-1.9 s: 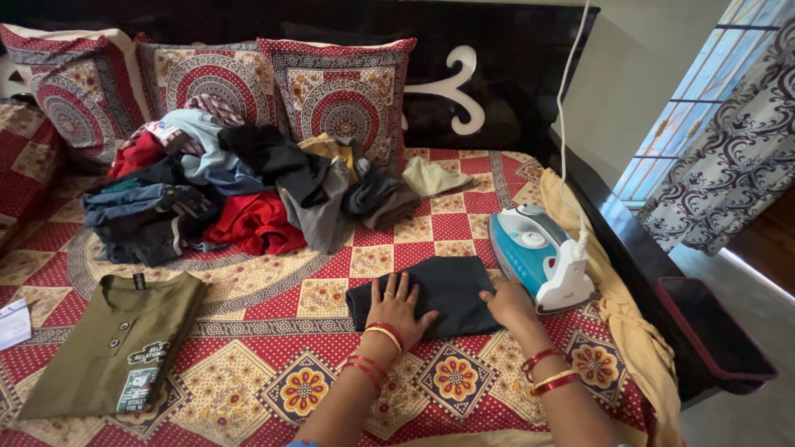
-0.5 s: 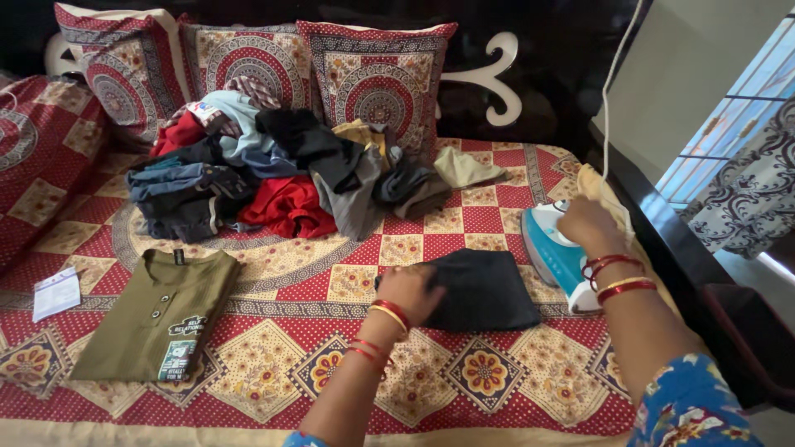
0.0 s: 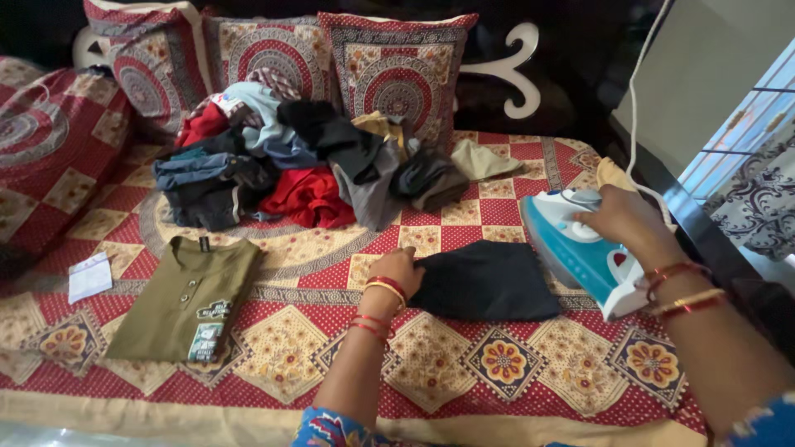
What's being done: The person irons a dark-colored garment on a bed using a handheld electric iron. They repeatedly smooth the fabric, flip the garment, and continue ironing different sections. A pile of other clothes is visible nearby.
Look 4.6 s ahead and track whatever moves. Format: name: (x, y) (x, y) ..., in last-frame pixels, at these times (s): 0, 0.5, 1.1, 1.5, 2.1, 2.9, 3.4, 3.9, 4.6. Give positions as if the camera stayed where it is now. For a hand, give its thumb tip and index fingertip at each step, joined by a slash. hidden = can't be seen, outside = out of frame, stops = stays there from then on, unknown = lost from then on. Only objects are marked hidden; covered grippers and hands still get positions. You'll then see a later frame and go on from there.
teal and white electric iron: (584, 251) (530, 304) (546, 327) (543, 300) (526, 276) (528, 264) (525, 283) (459, 277) (551, 314)
dark navy folded garment: (482, 282) (449, 281) (471, 270) (449, 272) (446, 276) (458, 272) (445, 283) (426, 295) (469, 272)
left hand: (422, 268)/(411, 256) (425, 266)/(414, 256) (451, 281)/(446, 268) (497, 322)/(475, 314) (499, 328)/(482, 309) (494, 330)/(482, 309) (411, 239)/(409, 228) (415, 242)/(412, 231) (454, 268)/(454, 258)
right hand: (573, 219)/(604, 201) (511, 272)/(529, 257) (544, 306)/(537, 268) (555, 269)/(560, 257) (538, 242)/(538, 232) (550, 224)/(550, 223) (536, 252)/(543, 235) (472, 239)/(474, 232) (557, 286)/(561, 264)

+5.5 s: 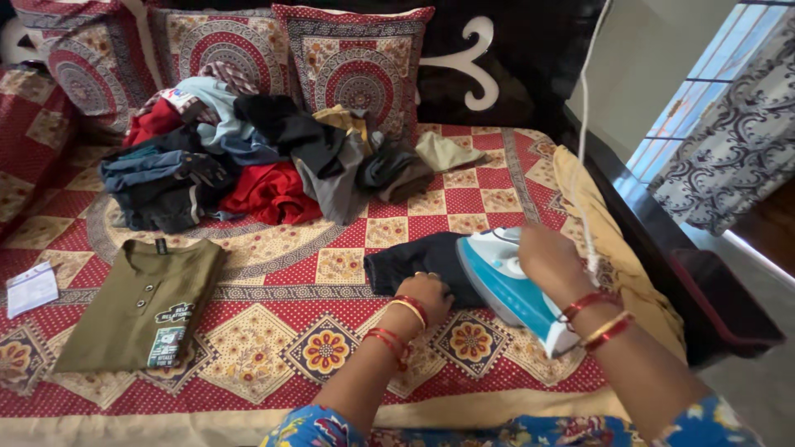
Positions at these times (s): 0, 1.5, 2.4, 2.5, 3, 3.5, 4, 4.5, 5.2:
teal and white electric iron: (517, 286) (563, 237) (563, 237) (563, 237) (563, 237) (563, 237) (563, 237) (563, 237) (553, 240)
dark navy folded garment: (429, 266) (434, 266) (462, 265) (463, 265) (483, 264) (483, 267) (477, 261) (476, 265) (484, 266)
left hand: (452, 297)/(443, 295) (390, 262)/(361, 268) (426, 240)/(396, 231) (439, 243)/(409, 230) (479, 295)/(473, 247) (468, 304)/(471, 267) (473, 318)/(472, 287) (479, 331)/(476, 312) (469, 320)/(474, 283)
right hand: (529, 245)/(528, 244) (437, 262)/(435, 239) (463, 319)/(457, 298) (478, 282)/(479, 278) (483, 242)/(496, 220) (507, 255)/(515, 241) (448, 257)/(436, 245) (444, 251)/(430, 235) (548, 200)/(553, 184)

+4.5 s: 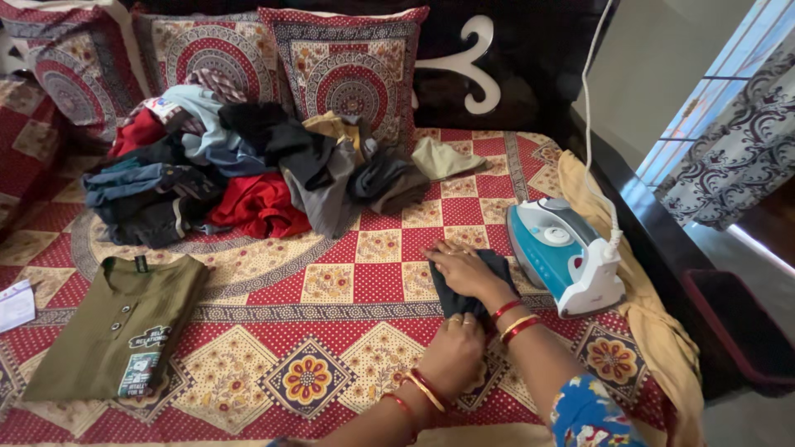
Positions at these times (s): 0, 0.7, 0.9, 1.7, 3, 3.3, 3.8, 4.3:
teal and white electric iron: (563, 255) (556, 258) (550, 253) (480, 287) (492, 287) (477, 267) (546, 284) (553, 265)
dark navy folded garment: (472, 283) (479, 287) (473, 284) (455, 317) (460, 314) (455, 300) (467, 287) (473, 291)
left hand: (473, 357)/(470, 335) (464, 344)/(468, 303) (466, 344)/(469, 318) (371, 248)/(375, 243) (440, 304)/(442, 295) (453, 319)/(450, 313) (449, 316)/(447, 313) (433, 284)/(431, 284)
right hand: (439, 266)/(425, 248) (549, 214)/(556, 196) (547, 224)/(571, 209) (463, 261)/(484, 246) (504, 248)/(503, 247) (485, 227)/(488, 227) (572, 244)/(576, 245) (574, 232)/(579, 232)

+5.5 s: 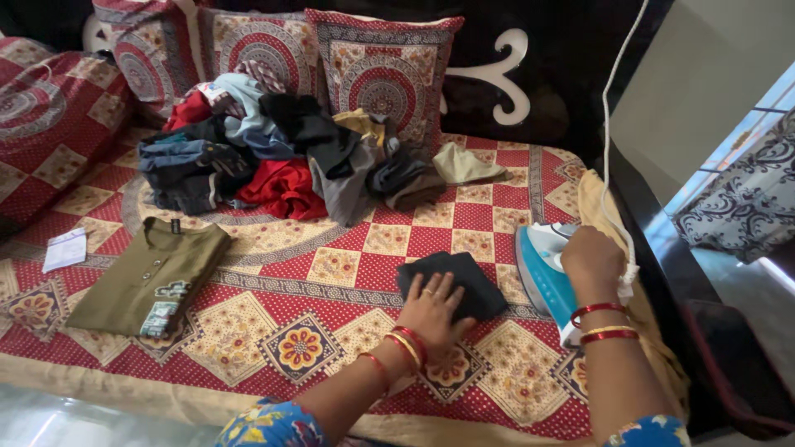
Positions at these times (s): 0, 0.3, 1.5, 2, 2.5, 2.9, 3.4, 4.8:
teal and white electric iron: (553, 277) (558, 280) (429, 290) (456, 299) (458, 270) (482, 304) (488, 267) (427, 284)
dark navy folded garment: (457, 288) (455, 293) (403, 313) (416, 301) (420, 293) (414, 281) (435, 282) (406, 313)
left hand: (469, 320)/(455, 286) (439, 298)/(430, 264) (394, 268)/(383, 248) (430, 324)/(395, 268) (402, 302)/(390, 255) (441, 325)/(438, 306) (430, 313)/(425, 286) (373, 247)/(368, 225)
right hand: (577, 247)/(582, 246) (555, 253)/(580, 249) (425, 268)/(438, 251) (459, 274)/(476, 256) (459, 249)/(480, 240) (482, 282)/(495, 267) (494, 244)/(509, 235) (424, 265)/(439, 249)

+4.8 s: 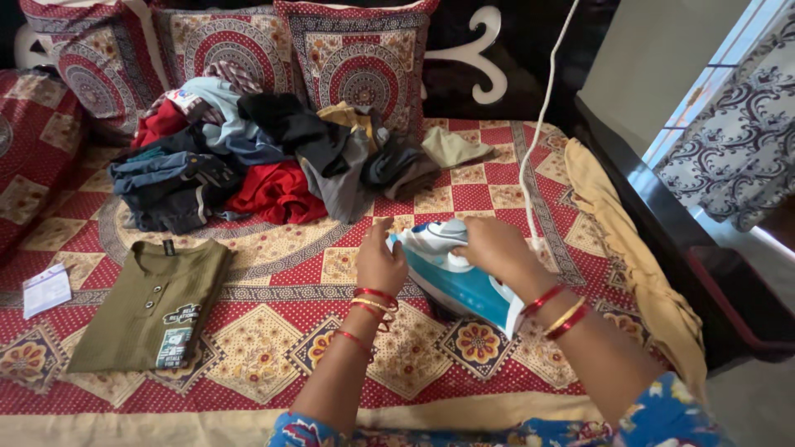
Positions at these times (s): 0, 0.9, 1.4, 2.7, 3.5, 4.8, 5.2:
teal and white electric iron: (460, 273) (530, 276) (528, 243) (553, 240) (558, 233) (507, 279) (537, 255)
dark navy folded garment: (442, 305) (455, 264) (473, 267) (456, 262) (462, 264) (442, 268) (460, 261)
left hand: (397, 243)/(390, 221) (482, 301)/(467, 259) (478, 311)/(463, 272) (434, 262)/(412, 253) (439, 298)/(423, 282) (417, 261)/(408, 235) (427, 268)/(429, 258)
right hand: (454, 255)/(466, 237) (525, 258)/(546, 238) (527, 219)/(541, 213) (556, 217)/(575, 210) (554, 214)/(577, 202) (506, 261)/(517, 243) (539, 236)/(555, 224)

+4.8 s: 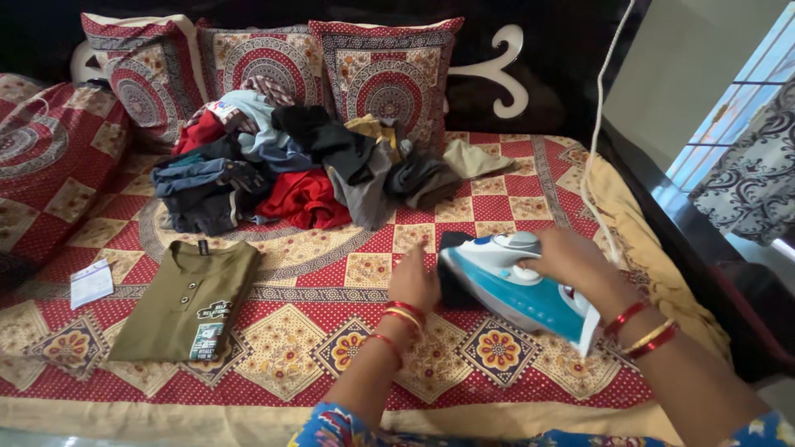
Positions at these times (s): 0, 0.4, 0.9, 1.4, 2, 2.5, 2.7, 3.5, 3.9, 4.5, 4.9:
teal and white electric iron: (522, 286) (552, 264) (590, 187) (595, 205) (591, 215) stops
dark navy folded garment: (457, 276) (475, 269) (471, 281) (467, 278) (470, 274) (465, 278) (437, 265) (184, 289) (186, 291) stops
left hand: (432, 268)/(424, 242) (442, 276)/(444, 266) (436, 269)/(428, 263) (432, 271)/(428, 262) (442, 271)/(438, 264) (450, 264)/(457, 268) (428, 249)/(432, 253) (180, 289)/(193, 281) (174, 290)/(101, 325) (417, 227)/(400, 202) (381, 184)/(362, 166)
right hand: (521, 269)/(532, 252) (554, 246)/(571, 234) (597, 202)/(619, 203) (613, 231)/(615, 232) (609, 254)/(630, 256) (492, 263)/(493, 256) (483, 265)/(481, 257) (467, 265)/(467, 262) (469, 273)/(467, 268) (475, 274)/(476, 269) (474, 272)/(478, 267)

